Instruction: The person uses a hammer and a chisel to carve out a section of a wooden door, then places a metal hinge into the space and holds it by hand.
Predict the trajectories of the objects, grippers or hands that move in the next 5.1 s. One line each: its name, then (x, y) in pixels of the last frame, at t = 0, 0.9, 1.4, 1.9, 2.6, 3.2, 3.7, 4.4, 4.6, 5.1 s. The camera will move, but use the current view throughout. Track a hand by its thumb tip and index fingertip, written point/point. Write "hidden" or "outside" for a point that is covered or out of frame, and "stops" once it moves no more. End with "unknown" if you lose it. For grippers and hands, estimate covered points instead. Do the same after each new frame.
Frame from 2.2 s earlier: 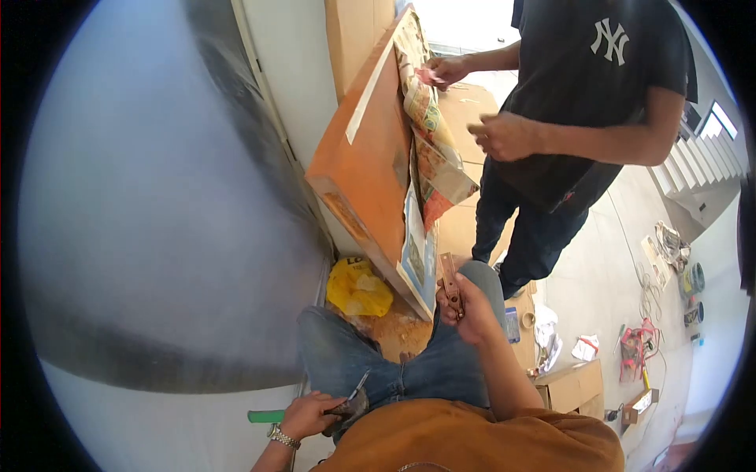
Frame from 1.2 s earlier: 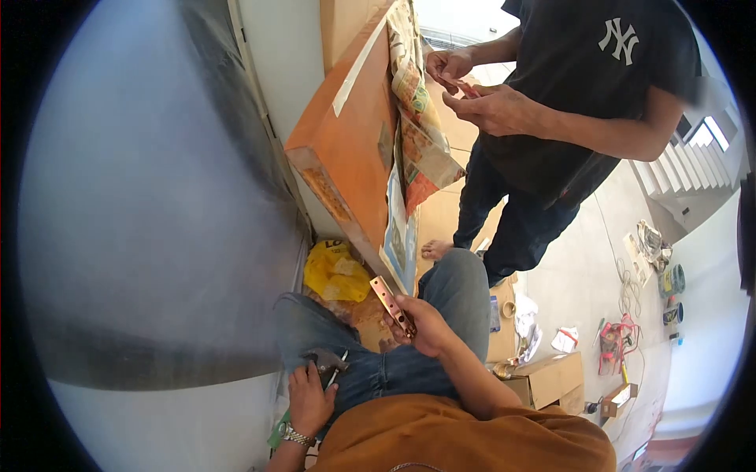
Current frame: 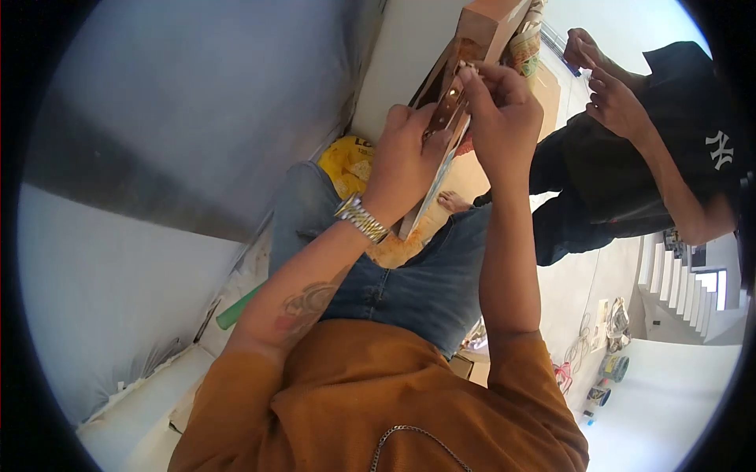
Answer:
brass metal hinge: (450, 101) (456, 87) (469, 98) (465, 84) (459, 64) (460, 63) (453, 70) (461, 64) (458, 70) (455, 77)
left hand: (440, 136)/(432, 106) (461, 112)/(441, 95) (451, 110)/(443, 94) (446, 103)/(440, 85) (467, 89)/(458, 51) (470, 84)/(455, 60) (436, 106)/(442, 85) (449, 103)/(444, 90) (445, 103)/(445, 92) (304, 233)/(297, 214)
right hand: (468, 75)/(471, 74) (457, 54)/(483, 1) (464, 61)/(493, 12) (457, 70)/(511, 4) (443, 92)/(495, 58) (445, 106)/(481, 86) (458, 105)/(481, 87) (454, 97)/(472, 90) (461, 99)/(475, 93) (456, 157)/(451, 153)

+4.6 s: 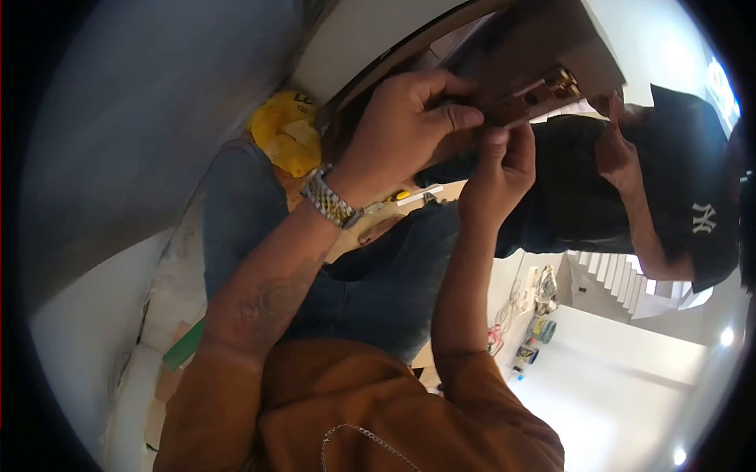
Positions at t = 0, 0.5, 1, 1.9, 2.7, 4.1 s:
left hand: (476, 121)/(472, 98) (251, 267)/(238, 239) (273, 288)/(250, 251) (271, 290)/(247, 254) (263, 289)/(238, 249) (264, 289)/(239, 248)
right hand: (499, 123)/(505, 107) (438, 157)/(430, 148) (454, 180)/(447, 169) (445, 178)/(434, 170) (423, 170)/(415, 166) (425, 170)/(416, 165)

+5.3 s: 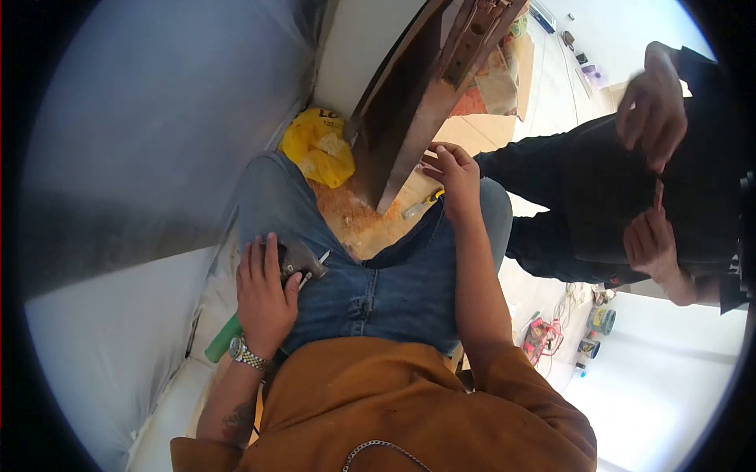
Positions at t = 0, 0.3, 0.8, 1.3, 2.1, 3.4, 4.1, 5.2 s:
brass metal hinge: (474, 38) (474, 38) (474, 38) (474, 38) (474, 38) (477, 36) (479, 42) (475, 160)
left hand: (296, 274)/(270, 237) (296, 274)/(270, 235) (293, 275)/(264, 234) (288, 250)/(270, 208) (290, 250)/(274, 211) (458, 52)/(428, 56) (461, 59)/(437, 55) (471, 139)/(451, 119)
right hand: (439, 148)/(430, 145) (439, 147)/(430, 146) (439, 147)/(430, 146) (434, 148)/(428, 150) (433, 149)/(430, 152) (465, 87)/(462, 84) (453, 87)/(450, 68) (464, 201)/(459, 172)

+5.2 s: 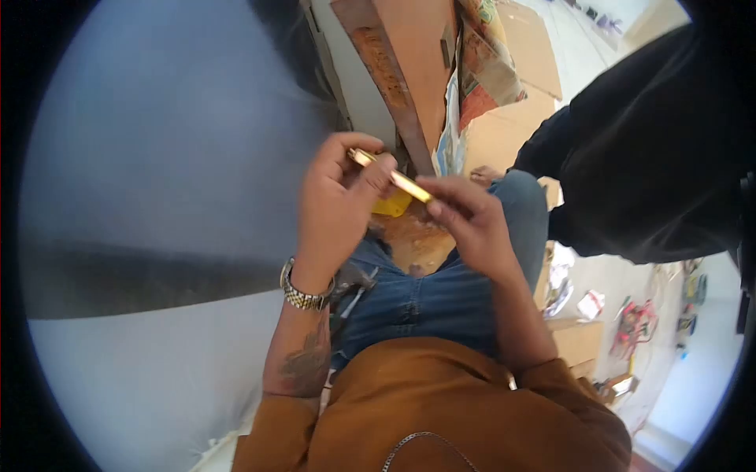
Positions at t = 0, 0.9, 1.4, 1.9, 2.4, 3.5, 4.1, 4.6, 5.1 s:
brass metal hinge: (392, 176) (340, 78) (330, 83) (338, 81) (337, 90) (365, 139) (399, 141) (403, 118) (412, 107)
left hand: (391, 160)/(379, 149) (378, 55)/(352, 58) (373, 57)/(347, 59) (388, 56)/(369, 58) (390, 72)/(366, 75) (394, 130)/(385, 130) (389, 134)/(377, 130) (367, 115)/(356, 104) (372, 102)/(361, 104)
right hand: (430, 207)/(422, 184) (385, 134)/(374, 146) (386, 101)/(367, 115) (393, 104)/(374, 106) (385, 105)/(377, 104) (405, 114)/(372, 117) (406, 118)/(368, 116) (395, 100)/(351, 96) (397, 89)/(355, 89)

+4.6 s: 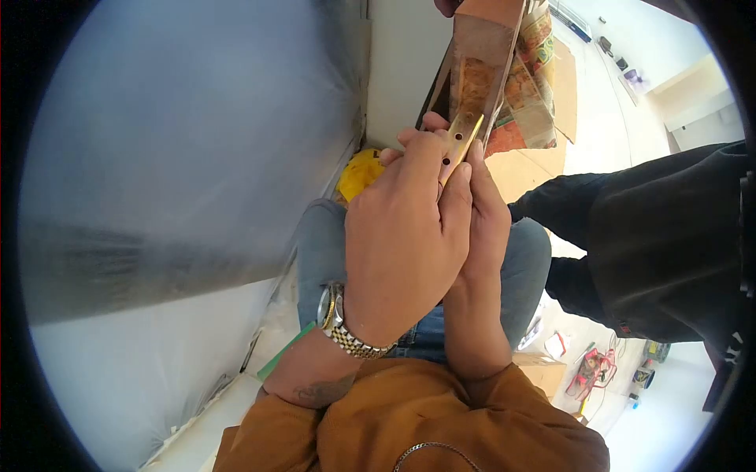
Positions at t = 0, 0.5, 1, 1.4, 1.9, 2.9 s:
brass metal hinge: (454, 151) (461, 137) (459, 140) (457, 163) (459, 157) (458, 270)
left hand: (459, 168)/(450, 149) (469, 154)/(453, 150) (460, 176)/(444, 153) (461, 189)/(450, 170) (464, 182)/(448, 163) (403, 312)/(391, 274)
right hand: (478, 149)/(428, 124) (484, 136)/(433, 117) (481, 158)/(436, 129) (477, 167)/(437, 144) (477, 163)/(438, 141) (499, 255)/(472, 235)

